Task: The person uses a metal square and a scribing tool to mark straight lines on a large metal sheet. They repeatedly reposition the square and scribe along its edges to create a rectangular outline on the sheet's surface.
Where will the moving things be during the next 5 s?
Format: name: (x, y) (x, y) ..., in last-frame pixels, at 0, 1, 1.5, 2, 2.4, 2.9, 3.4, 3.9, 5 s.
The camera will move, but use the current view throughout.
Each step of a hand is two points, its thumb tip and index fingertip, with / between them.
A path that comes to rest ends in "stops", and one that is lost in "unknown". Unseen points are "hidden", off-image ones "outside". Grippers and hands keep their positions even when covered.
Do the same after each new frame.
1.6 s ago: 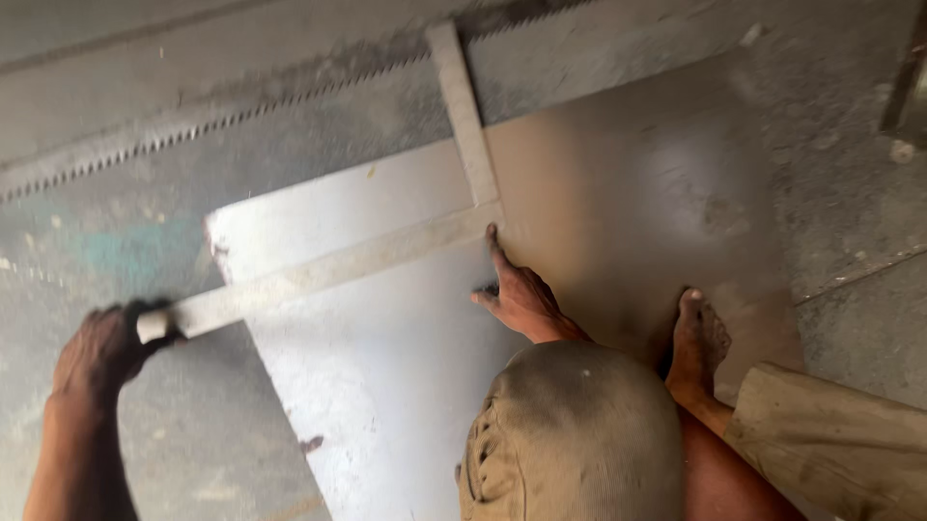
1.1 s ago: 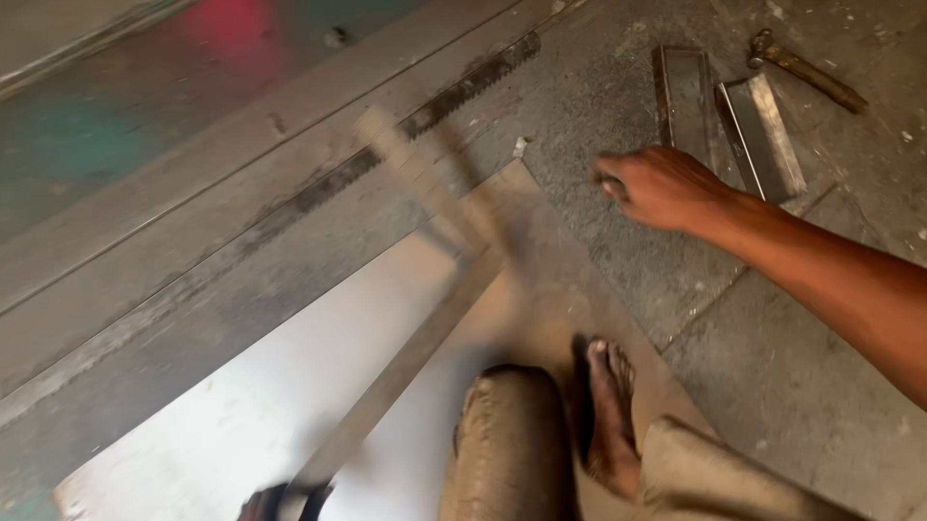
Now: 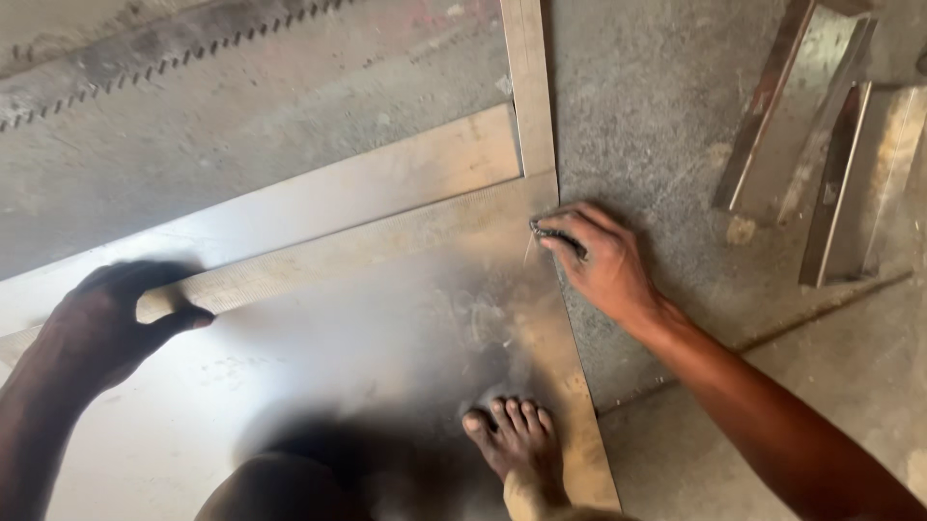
L-shaped metal square: (362, 243) (370, 247) (360, 243) (366, 239) (366, 242) (357, 256) (357, 247) (383, 214) (372, 200)
small metal scribing tool: (553, 234) (546, 224) (542, 219) (525, 233) (512, 244) (518, 246) (515, 230) (352, 291) (305, 269)
left hand: (206, 320)/(192, 275) (219, 318)/(207, 271) (212, 322)/(202, 278) (215, 318)/(204, 272) (217, 329)/(193, 297) (208, 337)/(187, 308) (190, 340)/(171, 306) (219, 307)/(193, 269) (233, 294)/(202, 263)
right hand: (550, 245)/(547, 227) (559, 261)/(550, 250) (538, 226)/(534, 211) (538, 291)/(537, 291) (512, 247)/(516, 242) (519, 247)/(521, 244) (522, 234)/(524, 233) (354, 288)/(347, 287) (305, 275)/(295, 264)

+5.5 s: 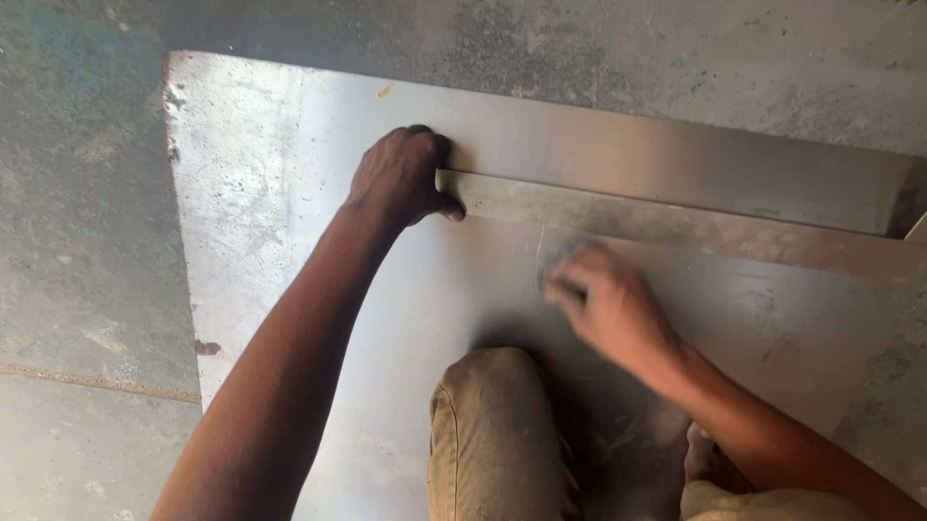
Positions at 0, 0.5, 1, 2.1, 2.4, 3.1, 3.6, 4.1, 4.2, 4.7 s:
L-shaped metal square: (652, 221) (650, 225) (653, 218) (537, 166) (540, 160) (551, 158) (553, 159) (545, 162) stops
small metal scribing tool: (559, 287) (549, 233) (684, 244) (664, 252) (667, 249) (602, 202) (592, 195) (595, 207) (593, 206) (551, 304)
left hand: (454, 216)/(447, 171) (454, 216)/(445, 172) (465, 220)/(452, 162) (338, 163)/(342, 120) (342, 164)/(347, 121) (356, 167)/(359, 125) (358, 163)/(360, 124) (351, 169)/(352, 129) (351, 170)/(351, 130) (350, 169)/(359, 125)
right hand: (555, 308)/(551, 301) (556, 255)/(555, 244) (678, 258)/(683, 251) (660, 260)/(666, 250) (653, 248)/(663, 232) (589, 208)/(599, 189) (595, 209)/(600, 207) (584, 211)/(591, 195) (584, 211)/(590, 195) (554, 291)/(558, 282)

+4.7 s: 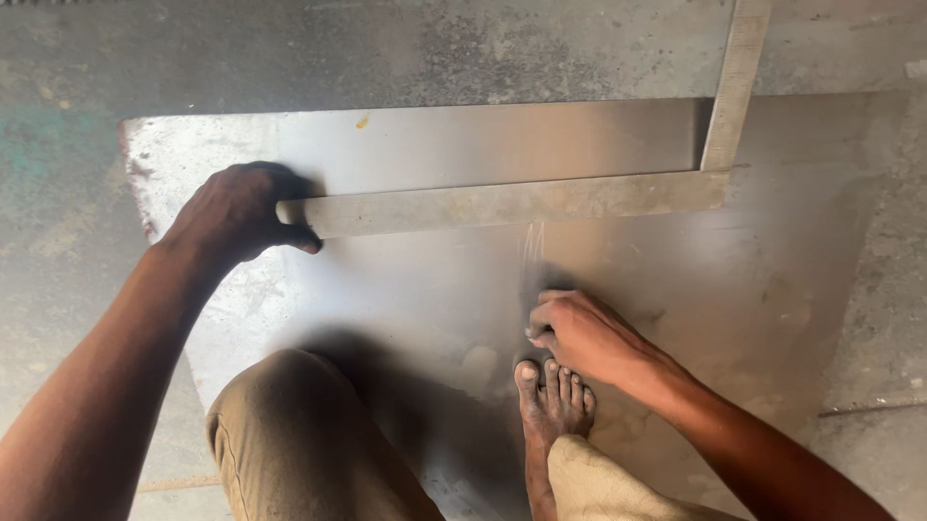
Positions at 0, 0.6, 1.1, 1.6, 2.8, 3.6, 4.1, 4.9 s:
L-shaped metal square: (495, 204) (495, 198) (501, 204) (493, 200) (271, 225) (288, 216) (285, 209) (275, 203)
small metal scribing tool: (535, 333) (543, 234) (543, 301) (533, 234) (422, 254) (421, 244) stops
left hand: (314, 249)/(314, 204) (313, 243)/(310, 206) (316, 242)/(315, 199) (311, 244)/(308, 202) (70, 273)/(37, 237) (70, 268)/(47, 253) (73, 260)/(49, 223) (87, 241)/(70, 208)
right hand: (534, 319)/(537, 310) (531, 244)/(536, 226) (540, 292)/(540, 293) (527, 242)/(530, 225) (425, 255)/(443, 230) (420, 247)/(425, 245) (420, 244)/(426, 241) (396, 239)/(406, 234)

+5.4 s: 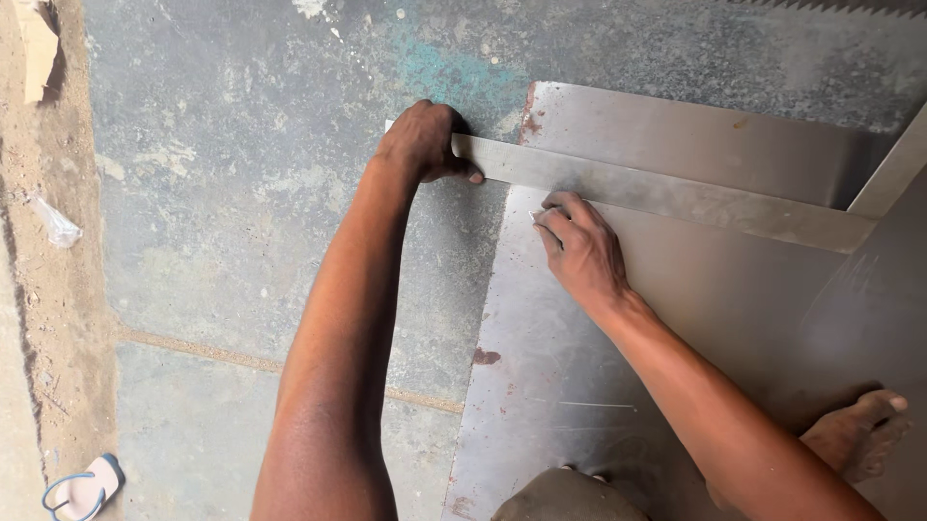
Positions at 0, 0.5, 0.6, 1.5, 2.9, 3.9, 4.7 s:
L-shaped metal square: (637, 190) (628, 191) (629, 193) (642, 210) (633, 198) stops
small metal scribing tool: (545, 217) (536, 201) (534, 203) (763, 267) (540, 211) (538, 208) (531, 203)
left hand: (471, 184)/(470, 148) (469, 185)/(470, 147) (467, 185)/(465, 145) (451, 207)/(430, 178) (475, 196)/(474, 153) stops
right hand: (536, 226)/(538, 215) (525, 210)/(529, 190) (526, 208)/(530, 191) (767, 270)/(763, 267) (529, 217)/(534, 200) (529, 216)/(533, 201) (530, 213)/(534, 208)

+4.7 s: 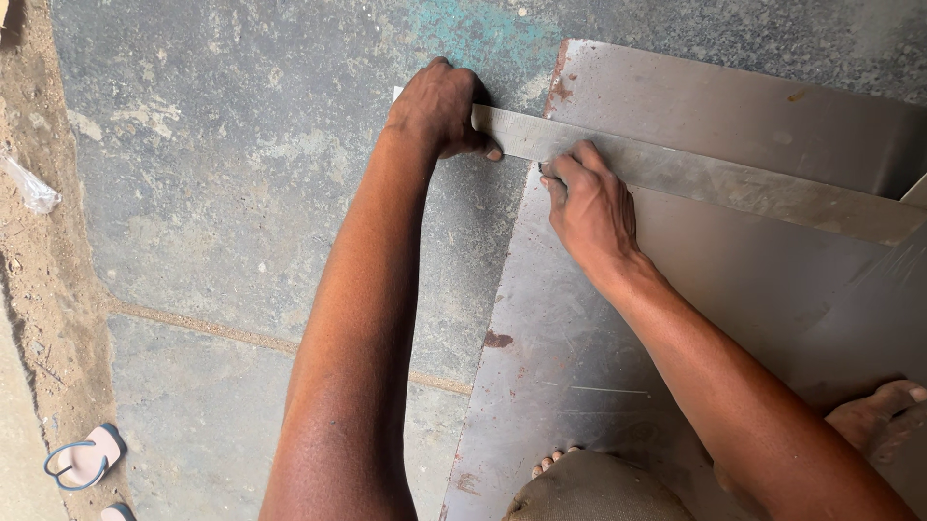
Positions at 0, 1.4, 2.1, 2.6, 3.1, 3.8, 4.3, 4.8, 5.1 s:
L-shaped metal square: (666, 169) (671, 171) (664, 178) (658, 181) (635, 179) (648, 178) (653, 177) (660, 163) (662, 165)
small metal scribing tool: (546, 171) hidden (608, 326) (627, 319) (645, 289) (792, 280) (736, 269) (677, 258) (569, 212)
left hand: (487, 161)/(482, 109) (484, 159)/(478, 125) (479, 174)/(473, 131) (480, 173)/(472, 134) (466, 166)/(453, 130) (450, 162)/(436, 121) (458, 156)/(461, 113) (487, 160)/(485, 112) (490, 163)/(482, 113)
right hand: (546, 182)/(550, 176) (686, 450)/(700, 418) (589, 341)/(593, 313) (610, 320)/(613, 313) (635, 286)/(651, 264) (773, 257)/(865, 235) (780, 247)/(847, 226) (665, 246)/(667, 233) (563, 208)/(562, 197)

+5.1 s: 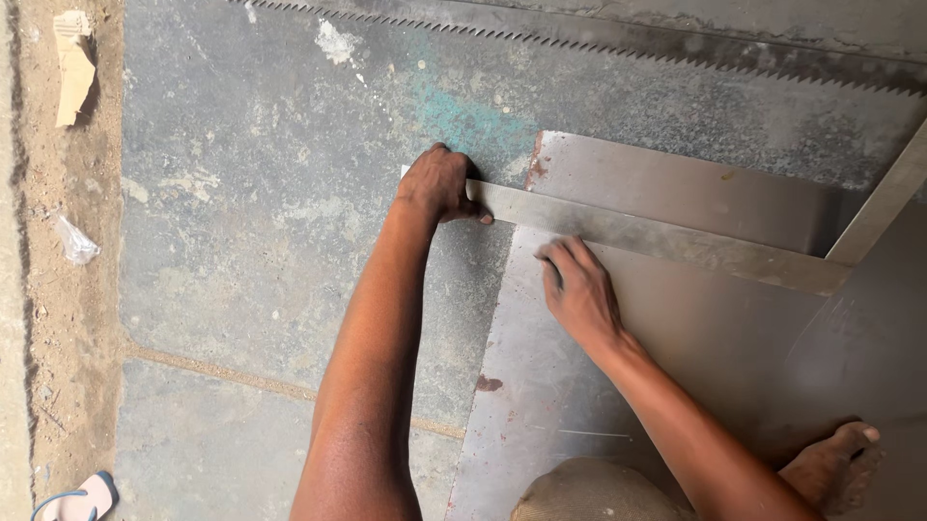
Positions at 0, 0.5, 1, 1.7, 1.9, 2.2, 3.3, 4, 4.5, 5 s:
small metal scribing tool: (552, 269) (540, 249) (540, 243) stops
right hand: (547, 265)/(545, 256) (534, 256)/(538, 240) (530, 248)/(535, 234) (531, 246)/(534, 235) (535, 244)/(536, 236) (531, 245)/(534, 237) (527, 246)/(533, 236) (528, 247)/(532, 235) (528, 246)/(533, 237) (533, 259)/(537, 254)

